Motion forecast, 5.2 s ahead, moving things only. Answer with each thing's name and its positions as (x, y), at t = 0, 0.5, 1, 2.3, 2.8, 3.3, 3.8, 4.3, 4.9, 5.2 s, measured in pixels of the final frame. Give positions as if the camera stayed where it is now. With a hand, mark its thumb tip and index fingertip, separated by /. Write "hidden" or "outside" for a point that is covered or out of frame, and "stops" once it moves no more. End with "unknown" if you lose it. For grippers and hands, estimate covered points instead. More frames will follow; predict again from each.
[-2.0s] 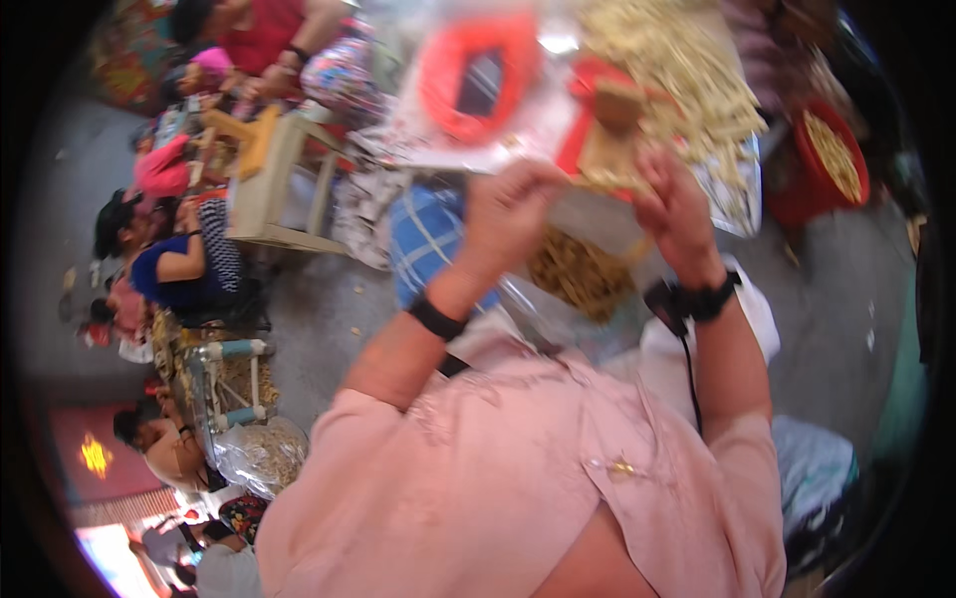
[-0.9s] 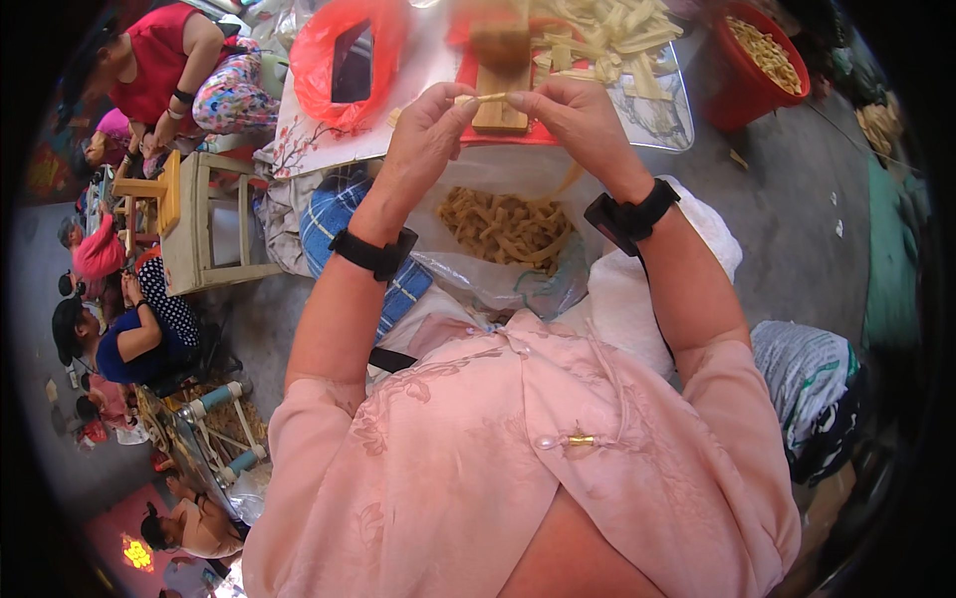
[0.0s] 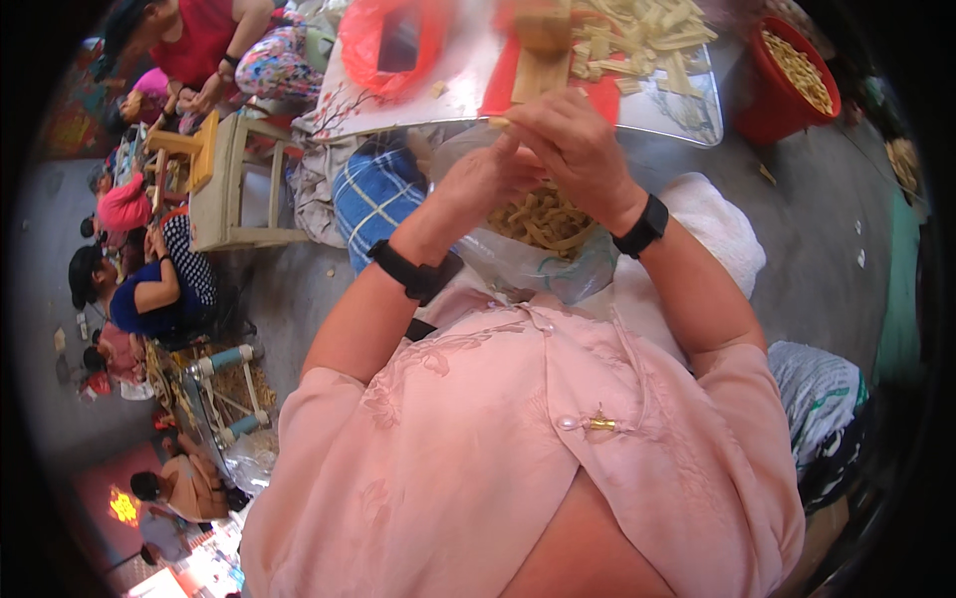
long pale yellow tofu skin strip: (500, 121) (525, 154) (499, 127) (527, 128) (536, 75) (557, 74) (496, 150) (524, 135) (515, 119) (532, 105)
left hand: (526, 144)/(539, 154) (523, 160)/(538, 155) (494, 127)/(502, 115) (504, 134)/(512, 125) (522, 74)/(529, 76) (508, 101)/(504, 99) (510, 129)/(525, 127) (504, 137)/(514, 112) (507, 115)/(521, 104) (530, 121)/(534, 106)
right hand: (525, 129)/(521, 121) (528, 118)/(520, 128) (520, 133)/(520, 139) (529, 132)/(539, 151) (556, 78)/(564, 91) (564, 83)/(572, 94) (516, 161)/(509, 147) (545, 107)/(537, 125) (545, 116)/(526, 121) (563, 84)/(554, 107)

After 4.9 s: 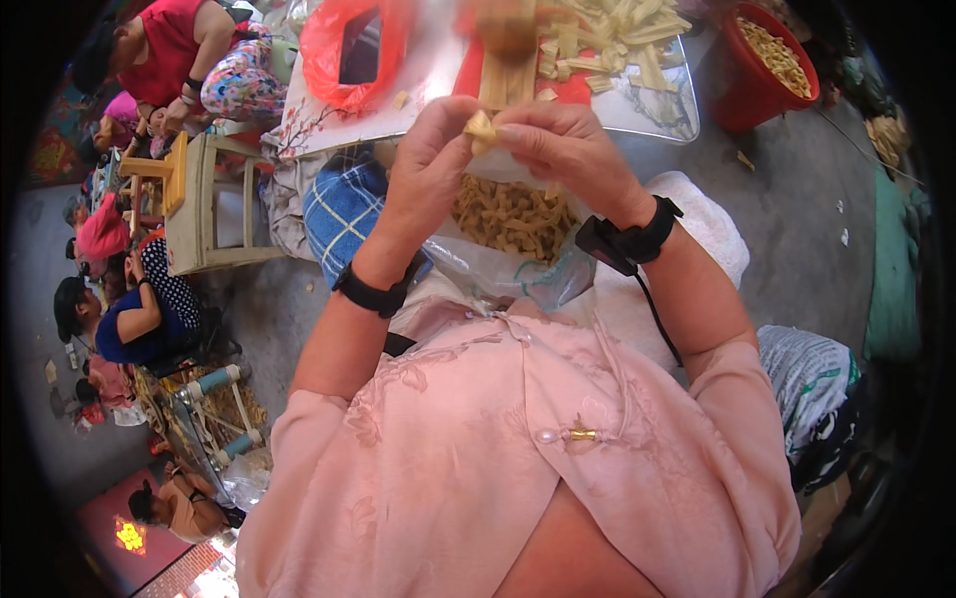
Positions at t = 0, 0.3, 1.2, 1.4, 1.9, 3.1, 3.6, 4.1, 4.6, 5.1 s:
long pale yellow tofu skin strip: (480, 130) (497, 114) (490, 143) (491, 119) (503, 71) (471, 154) (480, 151) (498, 167) (478, 166) (477, 181)
left hand: (471, 127)/(486, 113) (496, 131)/(499, 115) (468, 142)/(474, 129) (474, 124)/(474, 115) (479, 75)/(482, 81) (451, 120)/(463, 126) (487, 174)/(510, 179) (503, 187)/(515, 184) (462, 162)/(476, 136) (469, 152)/(481, 138)
right hand: (511, 127)/(491, 133) (530, 90)/(520, 114) (496, 149)/(504, 175) (508, 124)/(513, 150) (527, 68)/(532, 85) (474, 167)/(478, 176) (496, 168)/(488, 153) (497, 160)/(489, 154) (489, 148)/(484, 168) (503, 166)/(483, 163)

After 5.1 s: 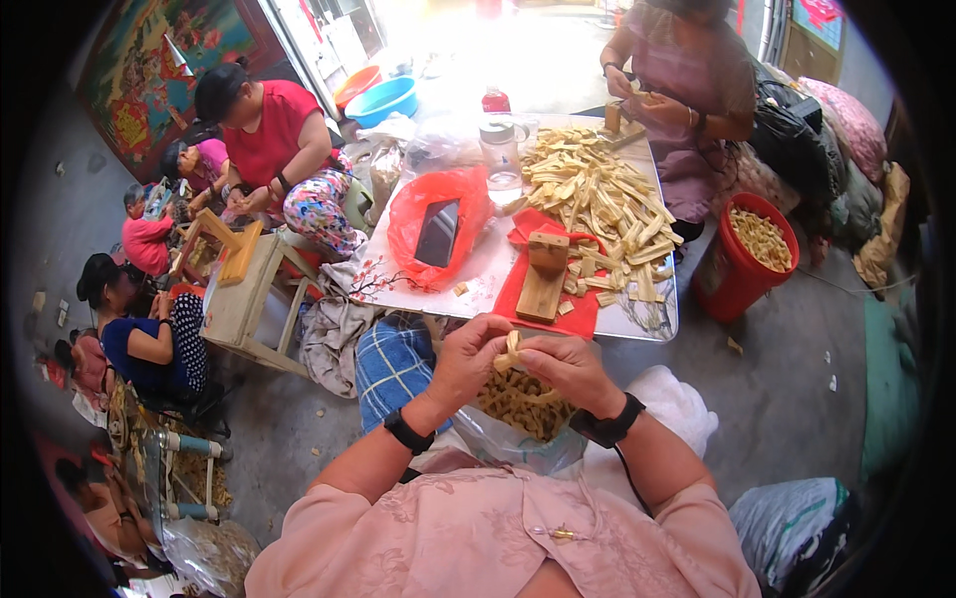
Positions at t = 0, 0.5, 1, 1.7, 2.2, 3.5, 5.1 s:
long pale yellow tofu skin strip: (509, 356) (542, 304) (527, 325) (539, 277) (551, 285) (511, 331) (534, 288)
left hand: (507, 335)/(517, 326) (497, 304)/(503, 302) (513, 332)/(519, 322) (524, 276)/(526, 282) (512, 314)/(509, 315) (509, 331)/(513, 319) (526, 288)/(532, 289)
right hand: (530, 348)/(516, 344) (583, 283)/(564, 296) (535, 324)/(537, 322) (554, 279)/(558, 291) (559, 296)/(564, 300) (530, 339)/(526, 338) (550, 288)/(554, 296)

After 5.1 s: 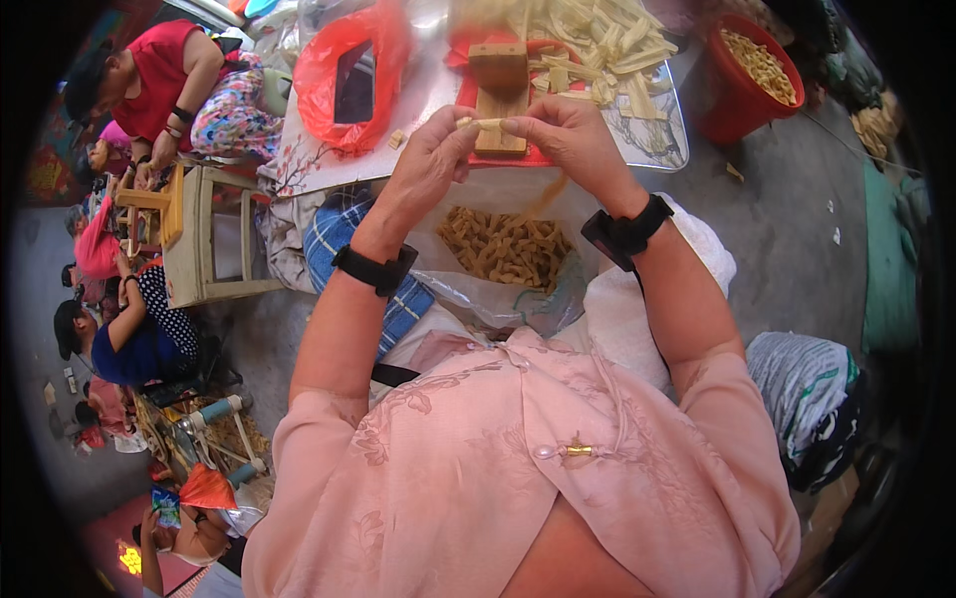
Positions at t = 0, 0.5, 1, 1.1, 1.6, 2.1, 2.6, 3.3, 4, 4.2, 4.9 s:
long pale yellow tofu skin strip: (490, 124) (524, 120) (458, 188) (469, 174) (494, 202) (489, 193) (489, 183) (503, 156) (483, 149) (490, 129) (498, 170)
left hand: (478, 126)/(487, 127) (470, 140)/(462, 140) (464, 166)/(488, 171) (477, 182)/(497, 184) (463, 184)/(476, 159) (472, 171)/(480, 162) (483, 183)/(500, 168) (458, 171)/(454, 134) (475, 157)/(478, 149) (475, 134)/(485, 127) (489, 183)/(480, 175)
right hand: (512, 121)/(519, 130) (525, 116)/(534, 118) (477, 197)/(462, 199) (482, 175)/(467, 189) (495, 169)/(483, 190) (504, 180)/(492, 182) (504, 183)/(501, 181) (537, 121)/(534, 137) (503, 147)/(509, 162) (515, 125)/(523, 143) (517, 151)/(522, 151)

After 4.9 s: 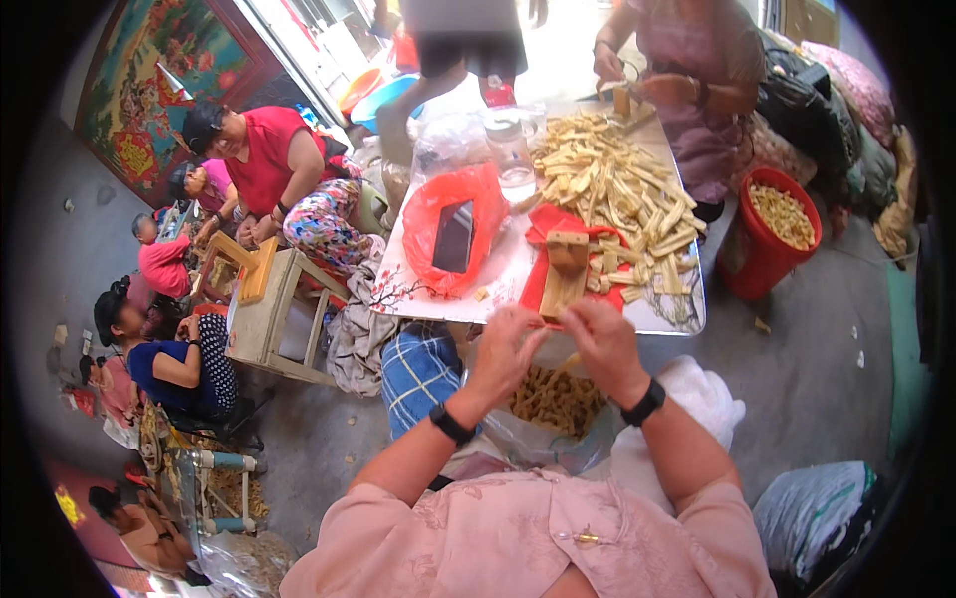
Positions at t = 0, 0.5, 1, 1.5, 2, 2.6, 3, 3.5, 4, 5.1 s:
long pale yellow tofu skin strip: (556, 326) (549, 352) (542, 376) (553, 364) (541, 344) (559, 335) (522, 341) (522, 350) (548, 337) (535, 348)
left hand: (547, 335)/(541, 328) (547, 346)/(562, 364) (558, 379)/(558, 388) (537, 357)/(553, 328) (535, 337)/(536, 330) (524, 349)/(541, 325) (530, 333)/(537, 320) (516, 336)/(524, 321) (531, 350)/(544, 334) (528, 341)/(529, 329)
right hand: (572, 313)/(575, 314) (551, 348)/(552, 338) (541, 349)/(537, 353) (555, 339)/(540, 345) (550, 336)/(542, 350) (562, 348)/(553, 326) (542, 351)/(535, 360) (540, 374)/(526, 367) (551, 326)/(544, 331) (553, 347)/(535, 352)

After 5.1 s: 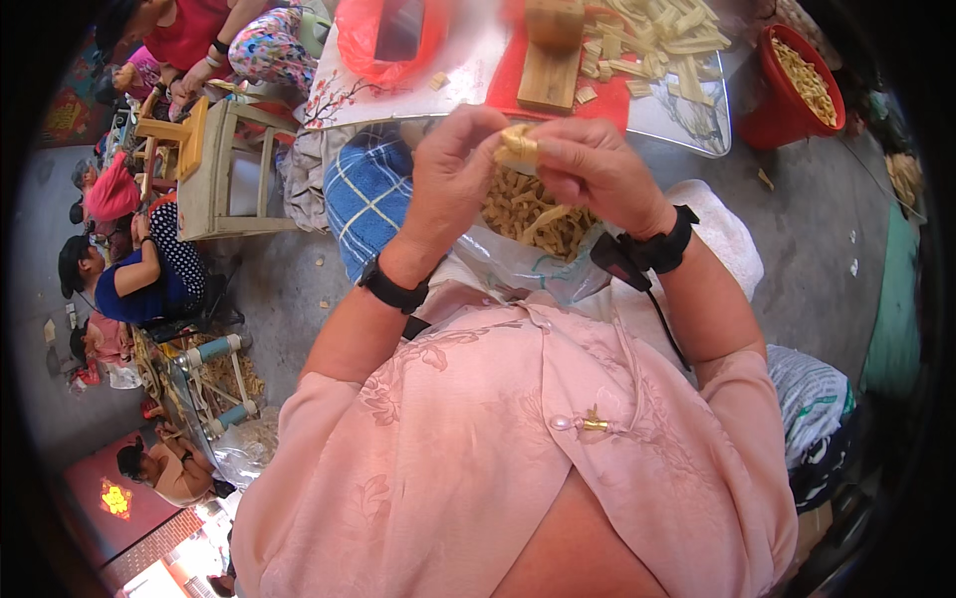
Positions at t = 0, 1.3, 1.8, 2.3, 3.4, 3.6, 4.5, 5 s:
long pale yellow tofu skin strip: (517, 145) (524, 128) (544, 68) (569, 187) (532, 137) (527, 142) (529, 136) (557, 144)
small tofu skin knot: hidden hidden hidden (522, 84) (507, 102) (495, 106) (499, 128) (501, 138)
left hand: (506, 136)/(508, 121) (496, 131)/(506, 112) (521, 68)/(530, 72) (509, 81)/(494, 83) (512, 120)/(521, 118) (513, 119)/(525, 119) (525, 178)/(523, 187) (502, 139)/(516, 137)
right hand: (544, 142)/(518, 150) (534, 135)/(541, 153) (569, 69)/(572, 89) (576, 75)/(584, 86) (516, 149)/(505, 154) (511, 157)/(505, 165) (521, 141)/(521, 166) (553, 113)/(541, 114)

